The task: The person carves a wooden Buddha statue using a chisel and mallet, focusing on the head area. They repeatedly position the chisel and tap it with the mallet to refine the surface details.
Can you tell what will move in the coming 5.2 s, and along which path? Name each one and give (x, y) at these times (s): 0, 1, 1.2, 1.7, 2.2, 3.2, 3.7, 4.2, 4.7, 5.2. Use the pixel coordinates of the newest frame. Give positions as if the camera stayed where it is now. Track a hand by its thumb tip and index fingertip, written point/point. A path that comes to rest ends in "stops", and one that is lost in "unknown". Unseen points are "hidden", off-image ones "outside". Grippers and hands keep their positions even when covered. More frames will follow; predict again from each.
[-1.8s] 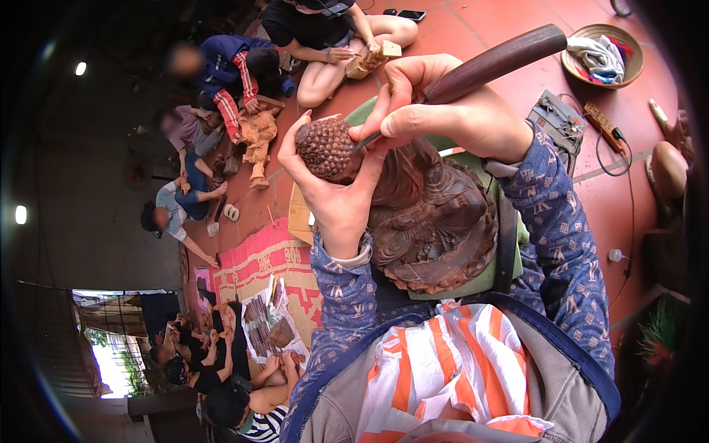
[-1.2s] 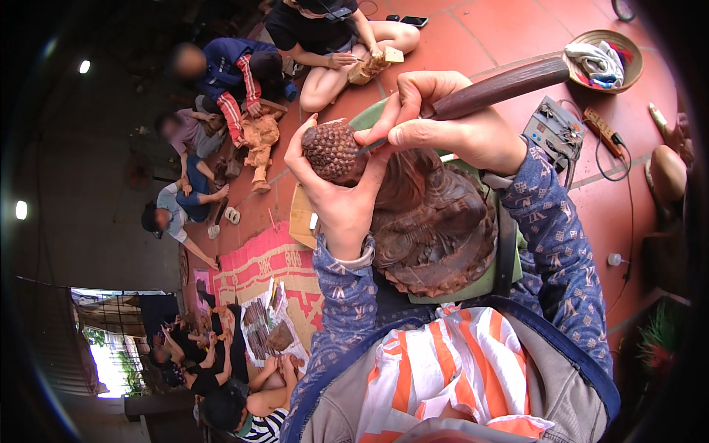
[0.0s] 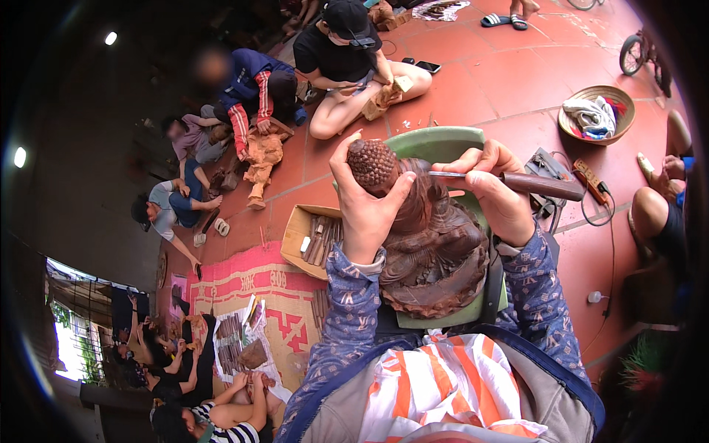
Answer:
wood-handled carving chisel: (512, 182) (505, 278) (502, 252) (499, 253) (501, 260) (491, 196) (489, 148) (472, 118) (449, 104) (450, 103)
left hand: (413, 175)/(353, 130) (433, 300)/(428, 292) (433, 288)/(427, 284) (425, 272)/(419, 271) (426, 274)/(420, 271) (407, 202)/(317, 134) (403, 177)/(349, 137) (404, 177)/(352, 137) (400, 174)/(357, 141) (405, 178)/(355, 144)
right hand: (470, 173)/(483, 174) (449, 303)/(457, 294) (446, 281)/(452, 275) (444, 270)/(444, 264) (442, 274)/(444, 266) (428, 188)/(440, 189) (423, 173)/(444, 161) (411, 163)/(437, 144) (406, 156)/(411, 140) (406, 158)/(412, 143)

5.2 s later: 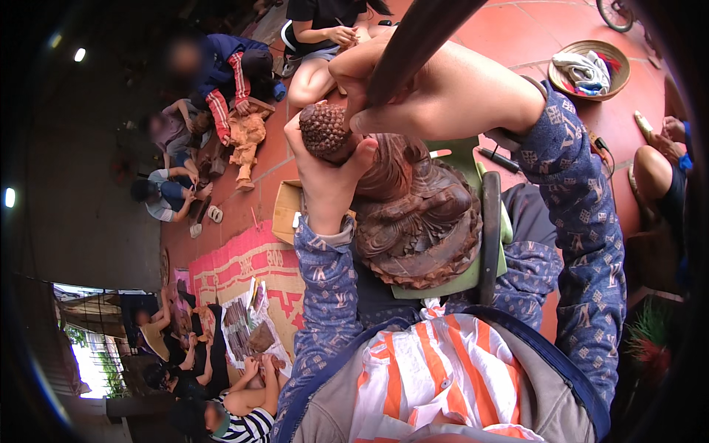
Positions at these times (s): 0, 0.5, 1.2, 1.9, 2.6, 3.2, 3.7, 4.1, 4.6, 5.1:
wood-handled carving chisel: (410, 50) (434, 55) (386, 46) (448, 67) (486, 109) (467, 92) (469, 130) (468, 137) (479, 118) (471, 132)
right hand: (363, 119)/(369, 102) (367, 124)/(378, 104) (361, 120)/(330, 97) (368, 122)/(377, 102) (399, 136)/(422, 128) (382, 121)/(401, 118) (382, 139)/(408, 141) (374, 145)/(401, 145) (383, 140)/(397, 136) (383, 140)/(412, 141)

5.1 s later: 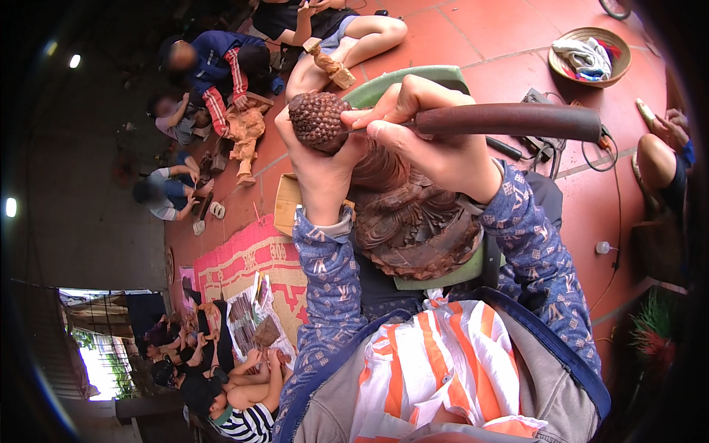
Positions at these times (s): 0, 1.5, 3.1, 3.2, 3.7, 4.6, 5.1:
wood-handled carving chisel: (465, 120) (490, 109) (442, 133) (439, 136) (443, 137) (453, 116) (436, 194)
right hand: (375, 131)/(405, 130) (396, 145)/(413, 137) (385, 133)/(406, 129) (384, 133)/(406, 129) (389, 133)/(406, 127) (390, 126)/(401, 123) (369, 163)/(387, 155)

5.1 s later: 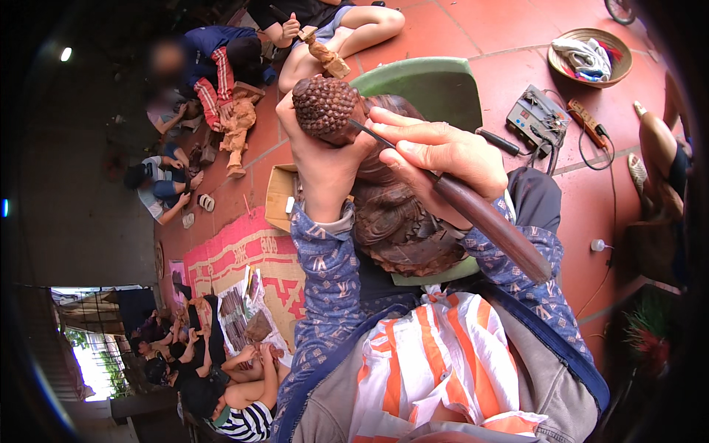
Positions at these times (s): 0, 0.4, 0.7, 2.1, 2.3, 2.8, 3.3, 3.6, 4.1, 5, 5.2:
wood-handled carving chisel: (452, 192) (433, 199) (423, 204) (424, 231) (436, 215) (442, 205) (450, 192) (472, 173) (477, 152) (495, 115) (472, 141)
left hand: (383, 124)/(312, 91) (384, 125)/(315, 91) (380, 122)/(316, 93) (382, 115)/(318, 87) (384, 120)/(319, 88) (385, 123)/(314, 86) (371, 117)/(317, 86) (388, 125)/(315, 86) (382, 122)/(312, 85) (380, 122)/(309, 88) (379, 128)/(307, 93)
right hand: (380, 155)/(401, 148) (371, 159)/(390, 153) (364, 162)/(383, 162) (358, 180)/(379, 183) (367, 163)/(394, 167) (370, 156)/(395, 160) (376, 147)/(399, 151) (384, 138)/(403, 140) (381, 133)/(411, 137) (414, 103)/(430, 110) (398, 125)/(408, 131)

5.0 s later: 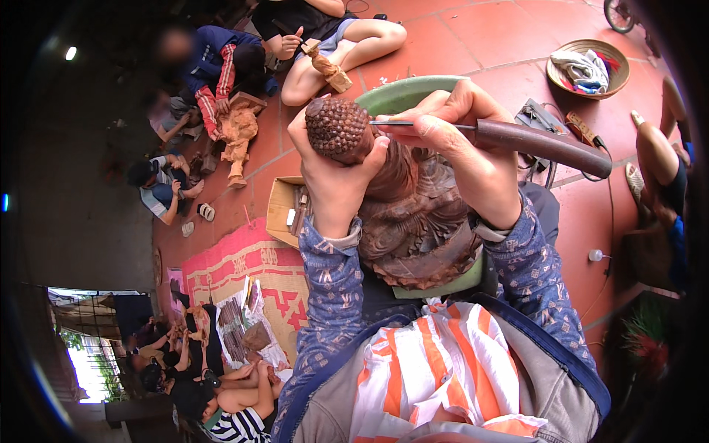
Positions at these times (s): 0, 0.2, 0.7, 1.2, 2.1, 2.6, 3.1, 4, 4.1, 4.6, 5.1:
wood-handled carving chisel: (496, 134) (474, 159) (465, 167) (458, 191) (462, 195) (446, 222) (434, 225) (510, 131) (511, 137) (483, 144) (454, 59)
dark wooden Buddha statue: (403, 199) (398, 199) (393, 197) (390, 197) (391, 198) (388, 201) (384, 201) (404, 198) (407, 198) (401, 189) (411, 201)
left hand: (385, 139)/(316, 104) (384, 144)/(314, 109) (379, 147)/(306, 109) (386, 147)/(310, 108) (383, 141)/(314, 108) (384, 143)/(315, 107) (383, 140)/(317, 108) (388, 147)/(312, 104) (382, 158)/(292, 115) (394, 213)/(387, 203) (389, 150)/(291, 110)
right hand: (420, 122)/(435, 129) (404, 144)/(414, 149) (400, 152)/(412, 152) (391, 163)/(409, 161) (380, 163)/(403, 165) (381, 172)/(404, 171) (377, 176)/(394, 177) (444, 116)/(451, 115) (442, 131)/(449, 129) (406, 203)/(413, 193) (408, 79)/(406, 47)

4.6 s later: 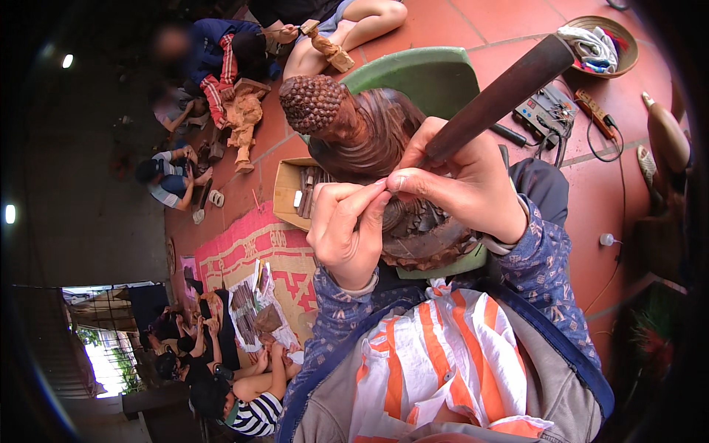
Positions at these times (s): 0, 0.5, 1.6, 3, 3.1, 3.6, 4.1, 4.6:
wood-handled carving chisel: (476, 116) (433, 25) (461, 43) (483, 65) (475, 91) (466, 125) (460, 73) (463, 100)
dark wooden Buddha statue: (388, 166) (401, 179) stops
left hand: (386, 191)/(377, 181) (378, 126)/(275, 93) (372, 116)/(292, 91) stops
right hand: (393, 180)/(402, 170) (383, 50)/(381, 17) (366, 95)/(364, 77) (389, 87)/(402, 85) (384, 97)/(401, 98) (374, 112)/(392, 113) (381, 93)/(402, 99) (380, 109)/(409, 107)

